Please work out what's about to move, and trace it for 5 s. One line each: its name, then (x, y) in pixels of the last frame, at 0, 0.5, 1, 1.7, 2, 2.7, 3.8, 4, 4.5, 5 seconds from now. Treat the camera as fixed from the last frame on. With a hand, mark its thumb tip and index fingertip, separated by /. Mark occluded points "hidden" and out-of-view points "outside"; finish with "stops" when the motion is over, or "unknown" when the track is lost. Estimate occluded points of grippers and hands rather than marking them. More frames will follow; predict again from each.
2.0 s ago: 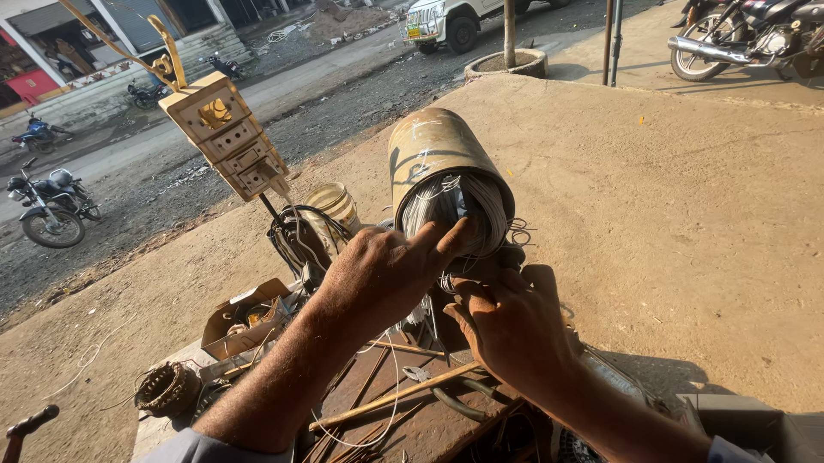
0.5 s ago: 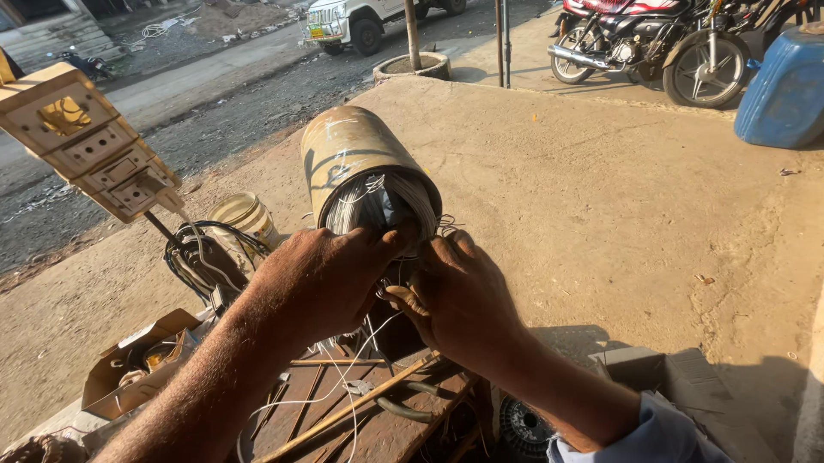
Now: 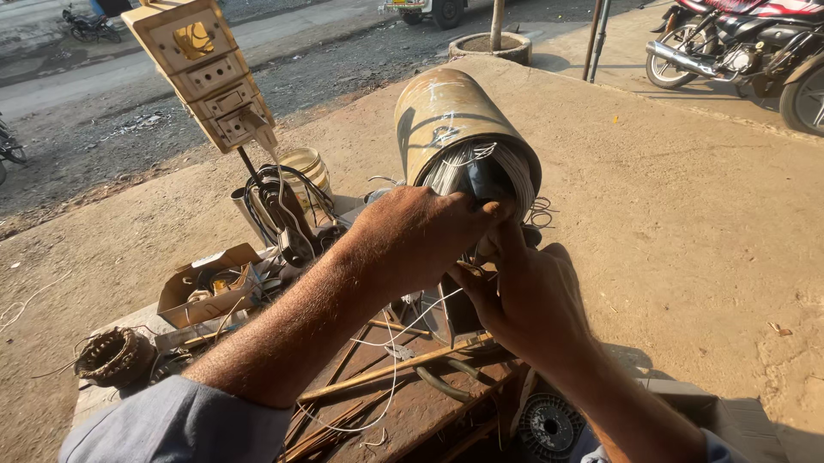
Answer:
left hand: (455, 251)/(502, 210) (450, 258)/(504, 211) (460, 245)/(507, 202) (471, 257)/(478, 200) (475, 253)/(479, 219) (472, 243)/(468, 224) (454, 255)/(461, 239) (452, 261)/(448, 248) (450, 262)/(452, 251) (450, 261)/(470, 228)
right hand: (460, 270)/(491, 199) (466, 256)/(488, 217) (484, 261)/(485, 231) (497, 234)/(503, 207) (501, 234)/(504, 206) (500, 244)/(525, 233) (501, 244)/(508, 239) (483, 252)/(518, 253) (485, 248)/(511, 250) (497, 254)/(495, 231)

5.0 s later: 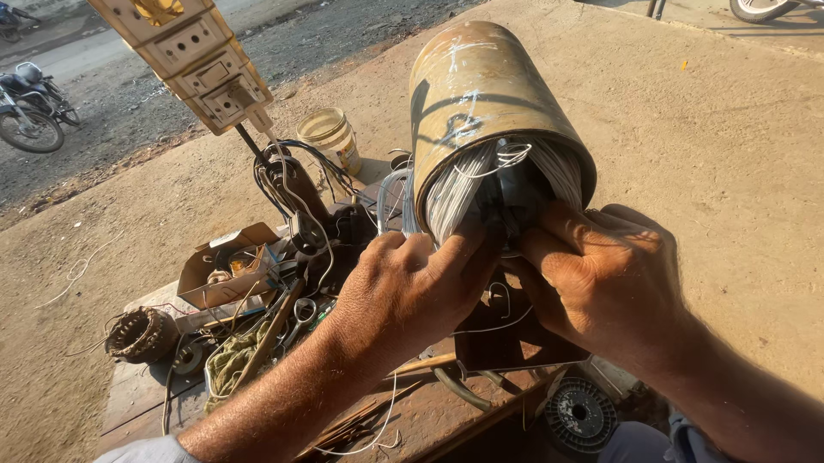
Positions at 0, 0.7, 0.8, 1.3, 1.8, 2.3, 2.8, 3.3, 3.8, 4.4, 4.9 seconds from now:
left hand: (469, 274)/(495, 236) (457, 270)/(500, 210) (450, 271)/(507, 200) (460, 283)/(478, 256) (462, 216)/(387, 134) (450, 230)/(391, 163) (492, 221)/(406, 155) (509, 220)/(418, 157) (515, 230)/(421, 149) (371, 337)/(353, 301) (453, 384)/(450, 320)
right hand: (527, 269)/(525, 242) (504, 269)/(519, 249) (506, 272)/(513, 238) (534, 283)/(542, 289) (523, 259)/(524, 273) (529, 261)/(526, 281) (605, 280)/(621, 274) (541, 188)/(582, 119) (539, 203)/(559, 107) (498, 394)/(506, 381) (459, 401)/(476, 386)

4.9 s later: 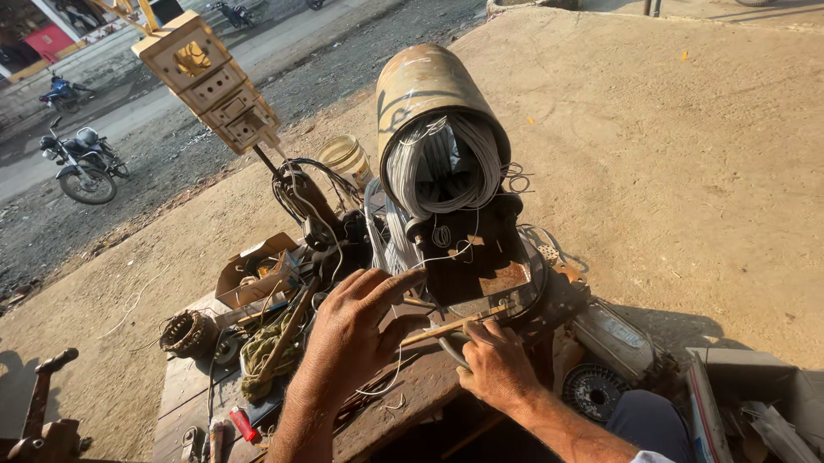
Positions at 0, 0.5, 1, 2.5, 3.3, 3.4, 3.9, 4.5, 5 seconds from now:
pliers: (453, 342) (478, 347) (571, 351) (527, 134) (520, 137) (523, 142) (525, 148) (545, 139) (550, 127)
rusty metal roller stand: (474, 257) (474, 257) (474, 257) (519, 247) (518, 236) stops
left hand: (428, 324)/(421, 272) (438, 306)/(441, 274) (448, 314)/(448, 279) (499, 211)/(484, 94) (512, 190)/(485, 64) (513, 192)/(485, 65) (513, 192)/(488, 68) (507, 183)/(485, 65) (502, 190)/(484, 70)
right hand: (460, 371)/(474, 356) (479, 355)/(486, 356) (623, 382)/(589, 363) (583, 129)/(609, 127) (604, 131)/(637, 142) (611, 125)/(660, 136) (617, 138)/(651, 146) (645, 140)/(672, 153) (648, 138)/(681, 107)

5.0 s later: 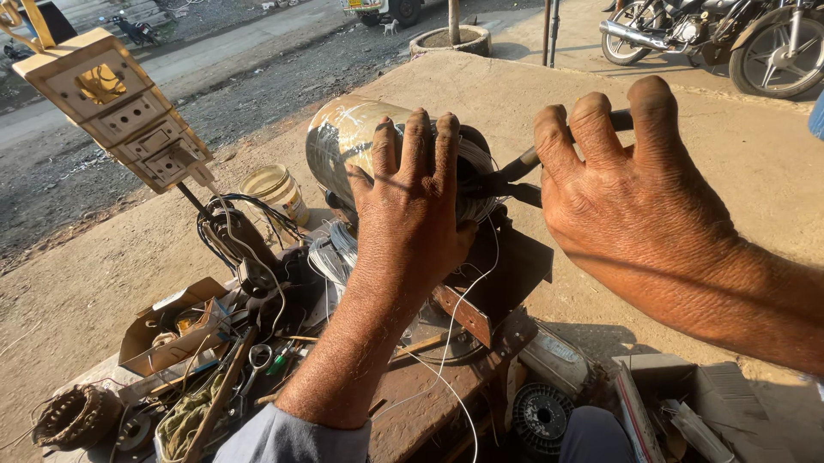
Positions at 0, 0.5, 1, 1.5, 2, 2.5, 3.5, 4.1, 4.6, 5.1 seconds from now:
cylindrical motor stator with white windings: (393, 161) (392, 160) (390, 162) (392, 158) (394, 158) (394, 160) (402, 159) (412, 164) (420, 168) (405, 163)
pliers: (525, 177) (507, 192) (507, 186) (495, 186) (542, 200) (532, 195) (554, 435) (494, 383) (498, 356) (648, 289)
folded white insulation sheet: hidden hidden hidden hidden hidden hidden (444, 435) (407, 368) (378, 343) (378, 343)
rusty metal roller stand: (489, 277) (489, 277) (489, 277) (489, 277) (489, 277) (489, 277) (451, 303) (434, 307) stops
left hand: (466, 232)/(447, 116) (467, 236)/(443, 118) (463, 214)/(445, 114) (457, 239)/(436, 118) (459, 236)/(438, 120) (459, 226)/(436, 118) (470, 216)/(420, 137) unknown
right hand: (599, 184)/(628, 159) (580, 183)/(609, 203) (574, 189)/(603, 198) (561, 182)/(583, 197) (624, 205)/(647, 215) (602, 191)/(629, 208) (580, 444)/(584, 441) (509, 402)/(520, 396) (510, 377)/(514, 353) (638, 318)/(638, 285)

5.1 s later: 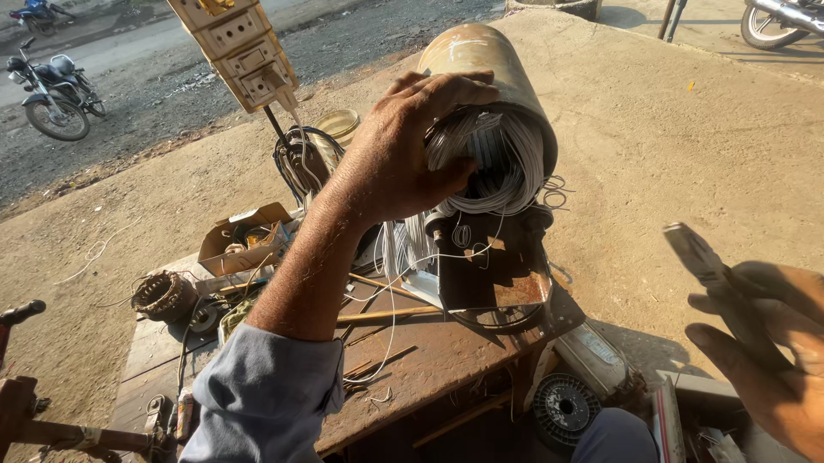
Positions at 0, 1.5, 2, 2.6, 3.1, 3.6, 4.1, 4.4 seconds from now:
cylindrical motor stator with white windings: (487, 113) (484, 114) (484, 112) (484, 110) (482, 140) stops
pliers: (729, 296) (537, 155) (520, 161) (642, 224) (535, 415) (512, 387) (561, 376) (571, 381)
folded white insulation sheet: hidden hidden hidden (478, 183) (469, 355) (421, 366) (497, 317) (509, 319)
left hand: (459, 164)/(491, 91) (484, 225)/(496, 85) (446, 165)/(489, 90) (452, 157)/(477, 87) (336, 267)/(322, 236) (411, 404)/(390, 365) (428, 295)/(434, 272) (410, 312)/(411, 302)
right hand: (708, 324)/(717, 289) (585, 142)/(625, 180) (606, 172)/(629, 189) (719, 249)/(758, 240) (536, 444)/(556, 440) (502, 409)/(520, 411) (556, 391)/(551, 407) (571, 391)/(566, 405)

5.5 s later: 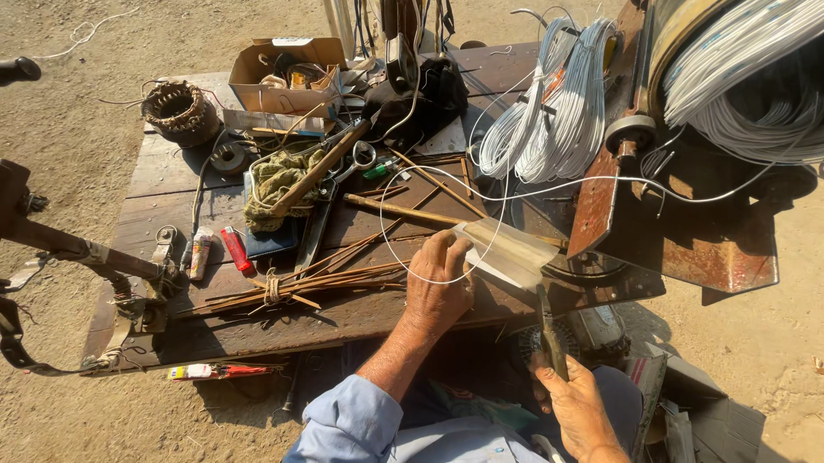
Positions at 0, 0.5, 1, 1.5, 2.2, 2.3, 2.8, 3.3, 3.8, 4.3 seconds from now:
cylindrical motor stator with white windings: (744, 64) (744, 64) (744, 64) (744, 64) outside outside outside outside stops
pliers: (551, 337) (579, 333) (510, 273) (581, 290) stops
folded white insulation sheet: (497, 270) (503, 275) (478, 250) (461, 241) stops
folded white insulation sheet: (510, 247) (508, 250) (488, 237) (468, 231) stops
left hand: (467, 261)/(467, 236) (474, 266)/(475, 245) (463, 268)/(469, 247) (569, 290)/(580, 282) (667, 72)/outside (666, 74)/outside (701, 101)/outside (687, 110)/outside (696, 106)/outside (687, 112)/outside
right hand: (537, 363)/(533, 367) (564, 354)/(570, 348) (507, 305)/(523, 282) (740, 272)/(768, 247) (641, 222)/(640, 234) (646, 219)/(646, 212) (757, 200)/(783, 163) outside outside outside

